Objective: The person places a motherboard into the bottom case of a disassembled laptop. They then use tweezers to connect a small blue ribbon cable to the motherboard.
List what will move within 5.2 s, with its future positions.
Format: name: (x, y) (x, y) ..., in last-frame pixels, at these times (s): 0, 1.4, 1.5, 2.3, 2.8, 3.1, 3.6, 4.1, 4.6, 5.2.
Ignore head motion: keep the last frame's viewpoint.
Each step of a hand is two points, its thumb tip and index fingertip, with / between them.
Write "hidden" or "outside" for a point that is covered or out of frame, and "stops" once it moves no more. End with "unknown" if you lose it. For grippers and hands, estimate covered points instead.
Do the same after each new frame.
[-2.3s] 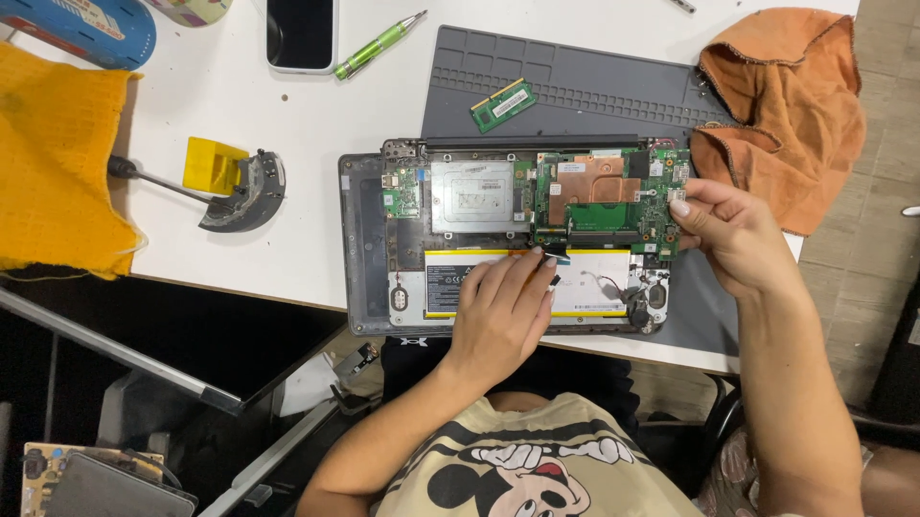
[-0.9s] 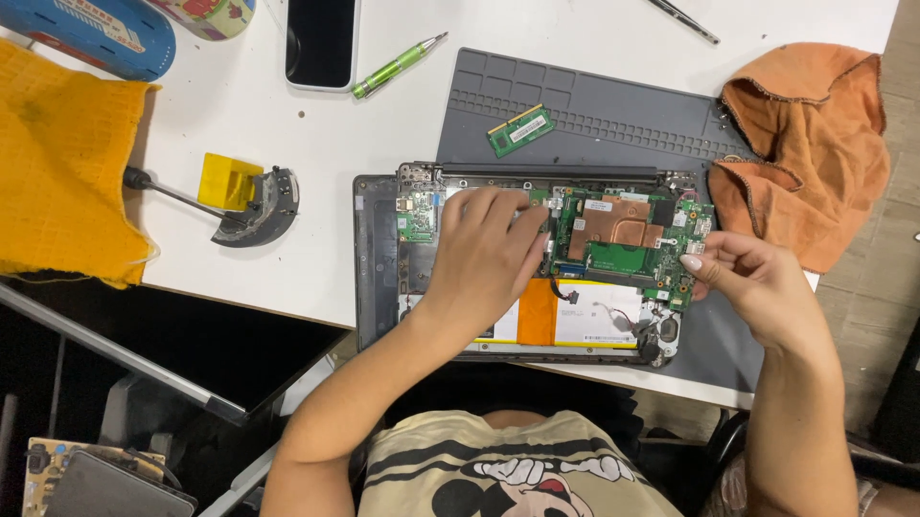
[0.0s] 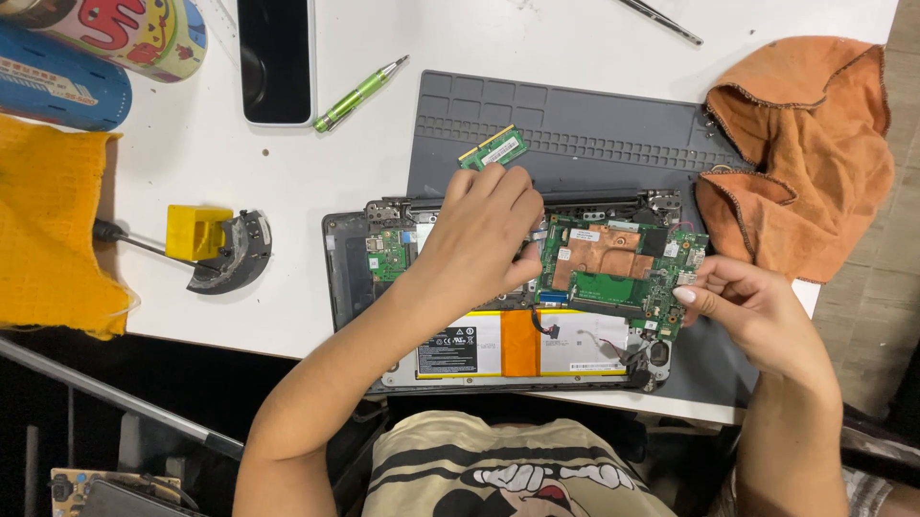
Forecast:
green motherboard with copper heat plate: (621, 263) (609, 261) (611, 264) (625, 289) (624, 299) (615, 279) (612, 281) (613, 264) (615, 259) (615, 255)
left hand: (530, 240)/(524, 223) (535, 238)/(527, 229) (547, 244)/(532, 227) (606, 241)/(651, 191) (640, 193)/(638, 195) (635, 179)/(659, 189) (609, 193)/(641, 200) (639, 179)/(638, 185) (529, 245)/(525, 221) (522, 234)/(523, 224)
right hand: (680, 294)/(684, 297) (675, 279)/(686, 285) (675, 285)/(684, 286) (683, 312)/(690, 306) (685, 320)/(697, 318) (682, 301)/(694, 313) (674, 303)/(698, 320) (677, 279)/(698, 296) (679, 269)/(701, 287) (686, 263)/(691, 274)

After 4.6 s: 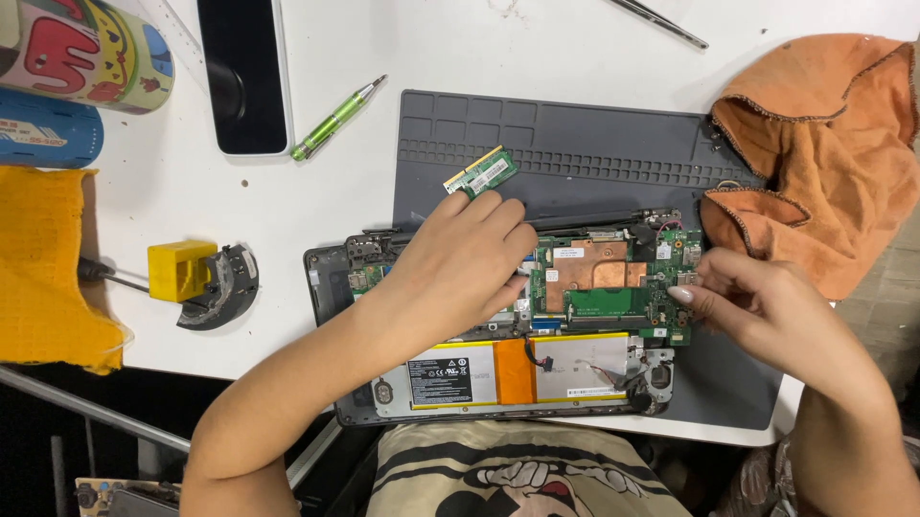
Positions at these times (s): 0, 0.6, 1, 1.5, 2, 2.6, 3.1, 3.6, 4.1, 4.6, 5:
green motherboard with copper heat plate: (612, 281) (612, 280) (604, 283) (606, 288) (606, 286) (611, 287) (622, 292) (616, 294) (616, 290) (650, 289) (644, 283)
left hand: (519, 276)/(513, 253) (509, 268)/(509, 260) (520, 275)/(518, 261) (524, 276)/(524, 249) (531, 276)/(527, 249) (535, 284)/(556, 258) (579, 320)/(574, 256) (575, 323)/(573, 259) (575, 324)/(574, 258) (636, 284)/(645, 219) (648, 244)/(663, 220)
right hand: (679, 294)/(703, 313) (687, 287)/(693, 298) (674, 289)/(683, 300) (673, 294)/(703, 324) (671, 294)/(693, 323) (663, 324)/(691, 306) (663, 347)/(687, 308) (662, 350)/(687, 313) (661, 346)/(686, 309) (641, 337)/(700, 244) (639, 330)/(682, 254)

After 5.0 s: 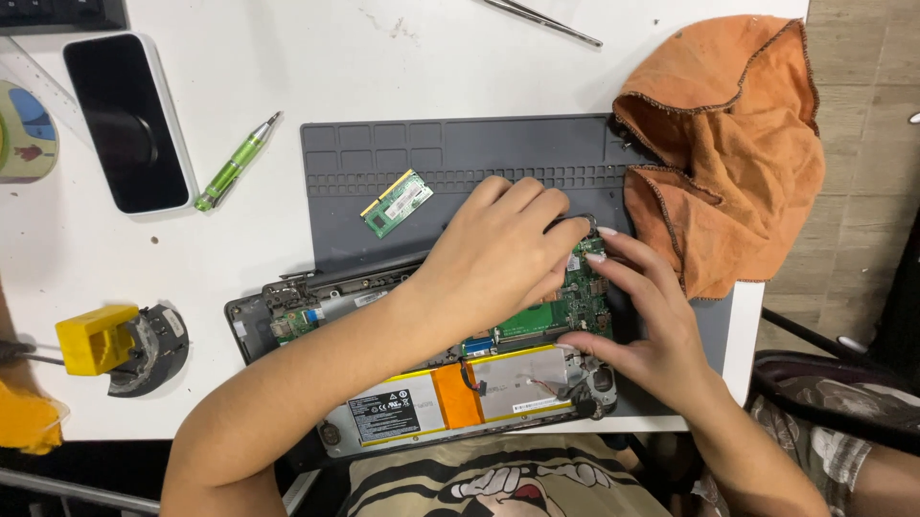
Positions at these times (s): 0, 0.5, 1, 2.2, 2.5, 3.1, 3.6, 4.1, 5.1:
green motherboard with copper heat plate: (553, 299) (534, 292) (535, 294) (537, 282) (531, 289) (518, 294) stops
left hand: (561, 255)/(570, 230) (567, 230)/(560, 226) (570, 220)/(566, 220) (549, 226)/(546, 225) (547, 222)/(543, 222) (523, 228)/(524, 234) (449, 300)/(432, 270) (453, 321)/(432, 270) (468, 378)/(458, 347)
right hand: (564, 341)/(593, 262) (565, 339)/(593, 277) (565, 341)/(593, 278) (582, 303)/(605, 233) (564, 288)/(574, 235) (564, 299)/(587, 238) (563, 298)/(588, 239) (561, 297)/(588, 240) (576, 366)/(590, 326)

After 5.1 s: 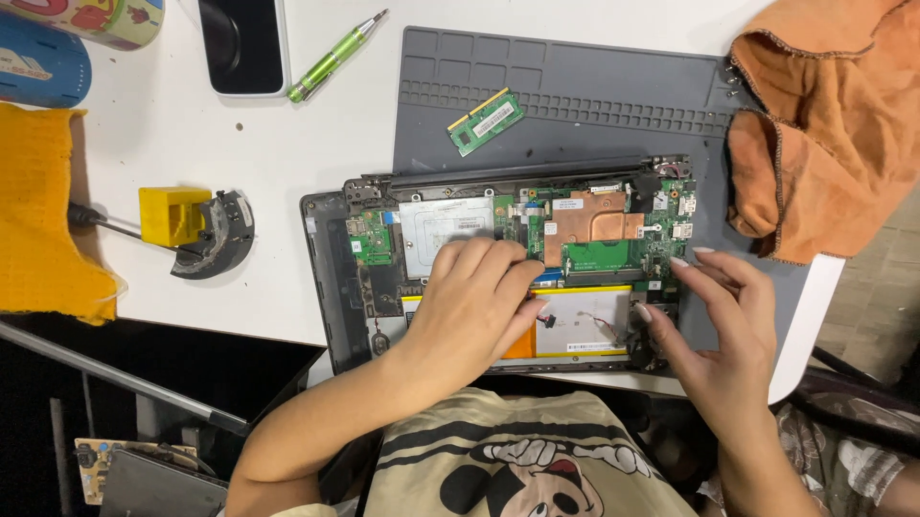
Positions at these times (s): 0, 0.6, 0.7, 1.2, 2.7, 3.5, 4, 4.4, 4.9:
metal tweezers: outside outside outside outside outside outside (636, 422) (668, 415) (652, 340)
small blue ribbon cable: (549, 276) (547, 291) (548, 294) (544, 293) (544, 276) stops
left hand: (541, 301)/(537, 267) (532, 308)/(533, 304) (530, 310)/(533, 307) (524, 312)/(528, 303) (450, 333)/(441, 339) (439, 363)/(433, 366) (551, 379)/(531, 358) (574, 393)/(548, 369) (501, 306)/(500, 305)
right hand: (652, 305)/(677, 264) (586, 329)/(587, 311) (571, 327)/(568, 312) (563, 301)/(560, 298) (713, 92)/(705, 97) outside (675, 423)/(687, 409) (629, 405)/(622, 388) (610, 327)/(608, 314)

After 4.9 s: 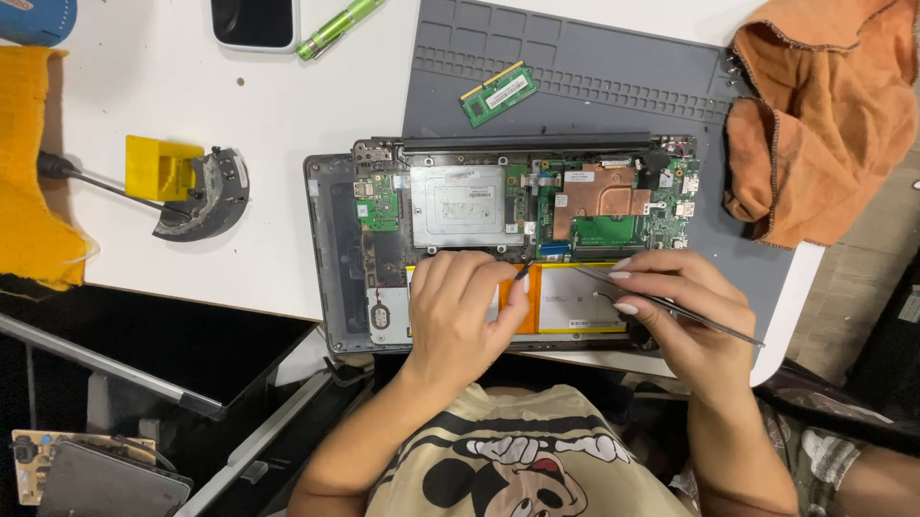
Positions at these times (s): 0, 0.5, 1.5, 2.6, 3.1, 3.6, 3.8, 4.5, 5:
metal tweezers: (667, 306) (659, 255) (671, 246) stops
left hand: (512, 275)/(513, 274) (499, 269)/(515, 251) (547, 261)/(546, 246) (548, 261)/(549, 240) (551, 262)/(542, 245) (547, 263)/(545, 249) (548, 263)/(545, 248) (554, 266)/(554, 247) (557, 265)/(548, 243)
right hand: (621, 297)/(619, 284) (619, 262)/(632, 260) (626, 259)/(636, 255) (620, 258)/(633, 255) (622, 254)/(633, 251) (622, 257)/(634, 257) (621, 259)/(633, 258) (619, 261)/(633, 259) (623, 253)/(636, 253)

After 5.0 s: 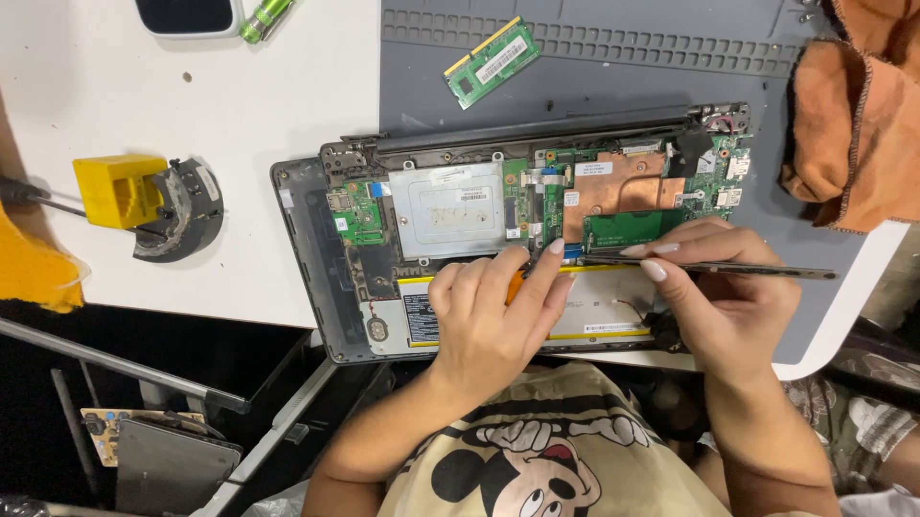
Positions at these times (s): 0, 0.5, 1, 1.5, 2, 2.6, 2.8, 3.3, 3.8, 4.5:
metal tweezers: (707, 266) (705, 264) (698, 269) (702, 268) (703, 286) (705, 271) (705, 266) (697, 255) (695, 258) (695, 248)
left hand: (568, 275)/(555, 253) (562, 275)/(551, 262) (556, 269)/(557, 270) (557, 267)/(554, 273) (557, 268)/(554, 274) (557, 269)/(551, 277) (555, 269)/(551, 277) (566, 277)/(551, 280) (559, 275)/(556, 279) (556, 283)/(561, 279)
right hand: (647, 259)/(662, 259) (646, 259)/(662, 259) (634, 266)/(651, 265) (642, 258)/(659, 260) (644, 271)/(660, 272) (646, 264)/(659, 262) (647, 259)/(660, 258) (642, 254)/(628, 247) stops

